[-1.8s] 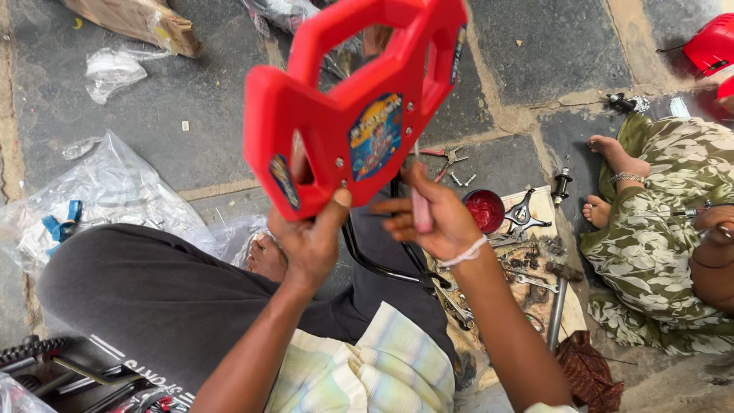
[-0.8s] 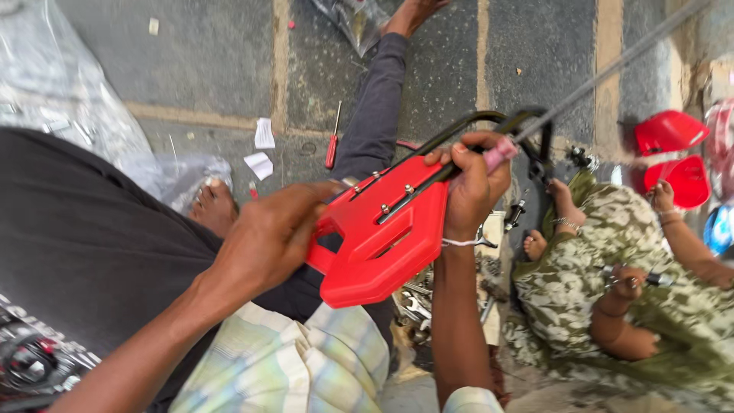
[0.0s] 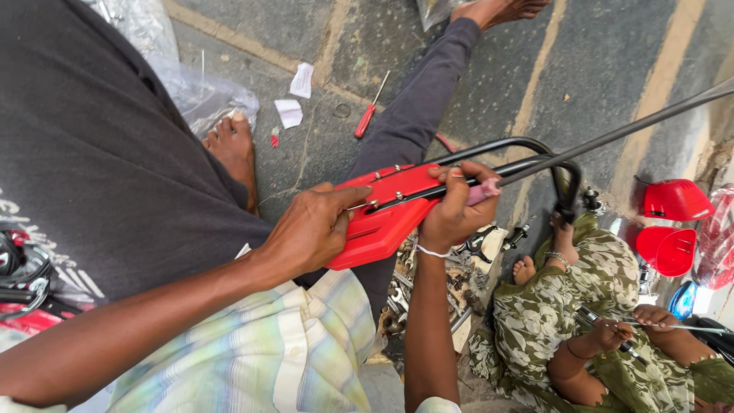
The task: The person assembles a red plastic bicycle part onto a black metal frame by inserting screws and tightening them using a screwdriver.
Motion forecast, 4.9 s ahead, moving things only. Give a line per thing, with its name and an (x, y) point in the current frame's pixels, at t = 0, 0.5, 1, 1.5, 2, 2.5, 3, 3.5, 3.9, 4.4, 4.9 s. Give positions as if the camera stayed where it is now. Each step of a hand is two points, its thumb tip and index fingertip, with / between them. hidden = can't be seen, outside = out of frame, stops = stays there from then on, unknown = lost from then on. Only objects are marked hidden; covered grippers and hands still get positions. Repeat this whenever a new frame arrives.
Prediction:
red plastic backrest on black metal frame: (396, 201) (391, 204) (403, 193) (414, 160) (453, 183) (441, 179) (440, 179) stops
long screwdriver with pink handle: (562, 157) (538, 116) (555, 126) (535, 202) (482, 280) (499, 280) (502, 278) (506, 277) (484, 272) (480, 267) (493, 260)
left hand: (347, 213)/(366, 191) (348, 213)/(371, 196) (373, 243)/(393, 184) (390, 184)/(387, 164) (425, 178)/(423, 165) (421, 172)/(415, 151) (419, 172)/(412, 145) (418, 172)/(406, 138) (413, 168)/(401, 126) (412, 175)/(408, 149) (415, 173)/(410, 147)
right hand: (457, 171)/(465, 169) (457, 161)/(461, 151) (473, 157)/(479, 152) (499, 243)/(502, 231) (495, 327)/(508, 306) (512, 325)/(521, 306) (511, 318)/(522, 297) (510, 321)/(527, 296) (496, 308)/(493, 293) (492, 307)/(491, 302) (504, 298)/(514, 297)

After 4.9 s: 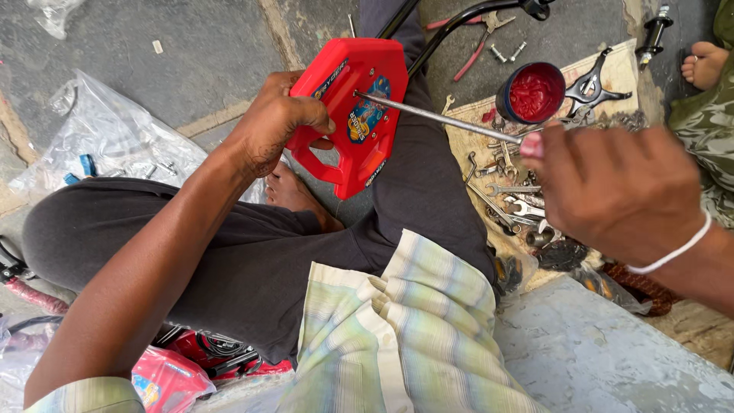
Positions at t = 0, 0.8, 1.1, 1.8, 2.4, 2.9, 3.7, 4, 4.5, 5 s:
long screwdriver with pink handle: (487, 133) (483, 134) (473, 154) (469, 152) (471, 161) (470, 163) (475, 155) (474, 148) (476, 144) (481, 150)
left hand: (325, 116)/(329, 91) (310, 114)/(319, 85) (310, 115)/(302, 79) (309, 120)/(301, 80) (308, 125)/(300, 85) (312, 130)/(318, 95) (311, 123)/(300, 82) (312, 126)/(304, 89) (317, 131)/(311, 90) (311, 128)/(313, 91)
right hand: (527, 167)/(549, 156) (511, 164)/(538, 165) (503, 175)/(521, 184) (503, 173)/(506, 185) (506, 195)/(516, 174) (505, 196)/(516, 175) (509, 192)/(512, 182) (512, 183)/(528, 158) (515, 177)/(533, 150) (532, 156)/(507, 169)

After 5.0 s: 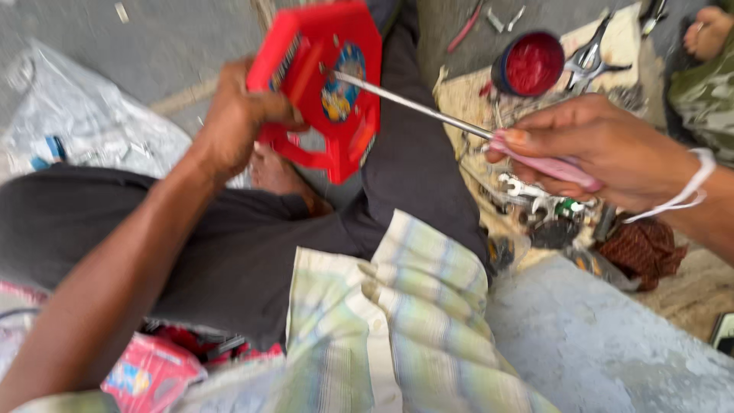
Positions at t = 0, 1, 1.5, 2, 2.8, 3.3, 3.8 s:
red plastic backrest on black metal frame: (342, 73) (405, 134) (421, 192) (420, 184) (422, 182) (356, 156) (364, 177)
long screwdriver with pink handle: (473, 130) outside outside outside outside (496, 37) (482, 202)
small steel spanner: hidden hidden (337, 247) (375, 173) hidden hidden hidden
left hand: (291, 108)/(291, 66) (326, 238)/(344, 185) (332, 202)/(337, 198) (367, 190)/(368, 169) (409, 190)/(409, 149) (315, 197)/(334, 151) (318, 222)/(340, 187)
right hand: (526, 136)/(498, 149) (395, 27)/(399, 25) (471, 82)/(474, 63) (483, 76)/(485, 55) (469, 65)/(473, 51) (499, 141)/(510, 99) (552, 239)/(544, 191)

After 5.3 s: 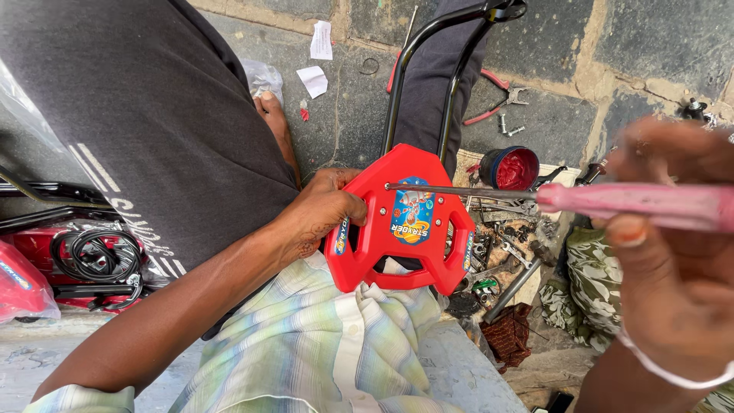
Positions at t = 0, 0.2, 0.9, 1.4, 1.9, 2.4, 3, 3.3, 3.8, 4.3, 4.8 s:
long screwdriver with pink handle: (545, 197) (549, 190) (549, 186) (542, 183) (548, 189) (557, 189) (544, 186) (536, 188) (532, 187) (548, 192) (547, 191)
right hand: (632, 209)/(634, 190) (613, 185)/(653, 148) (602, 186)/(701, 110) (580, 175)/(702, 98) (609, 173)/(694, 135) (730, 185)/(722, 164) outside/(676, 177) outside/(695, 171) outside/(700, 185) outside/(681, 210) outside/(660, 207)

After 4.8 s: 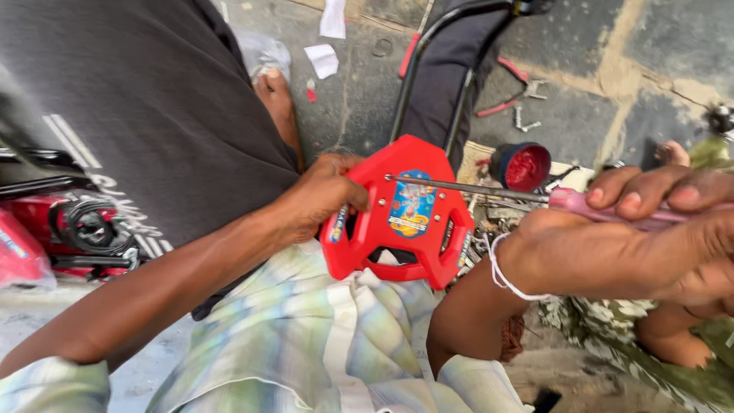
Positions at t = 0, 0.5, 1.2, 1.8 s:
long screwdriver with pink handle: (553, 198) (557, 176) (543, 188) (536, 208)
right hand: outside/(670, 224) outside/(682, 192) outside/(661, 201) outside/(693, 261)

